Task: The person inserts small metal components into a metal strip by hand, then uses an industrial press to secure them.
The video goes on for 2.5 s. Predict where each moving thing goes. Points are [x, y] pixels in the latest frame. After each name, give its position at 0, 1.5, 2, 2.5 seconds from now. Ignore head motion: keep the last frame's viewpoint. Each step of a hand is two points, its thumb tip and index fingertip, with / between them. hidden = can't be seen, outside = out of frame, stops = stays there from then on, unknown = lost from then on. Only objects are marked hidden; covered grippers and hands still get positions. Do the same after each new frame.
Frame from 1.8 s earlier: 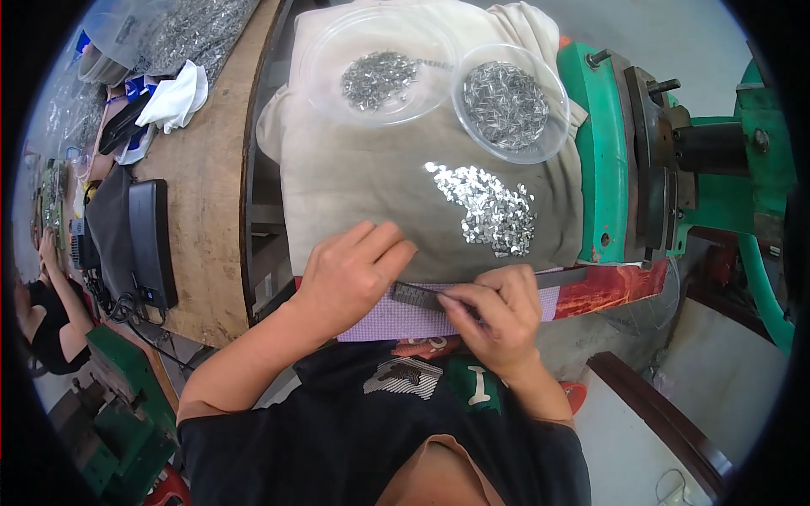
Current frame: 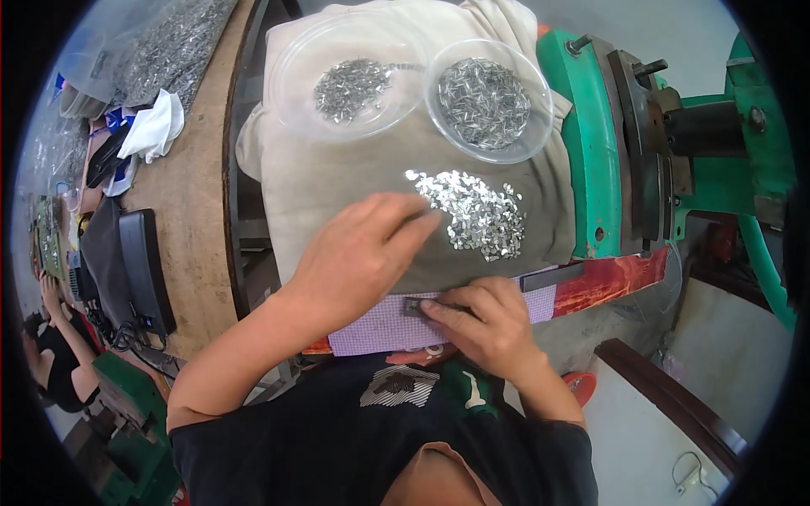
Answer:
left hand: [408, 250]/[435, 216] [385, 277]/[387, 262] [401, 278]/[399, 265] [410, 320]/[411, 312]
right hand: [438, 330]/[431, 306] [453, 277]/[458, 267] [456, 286]/[458, 274] [451, 274]/[451, 267]

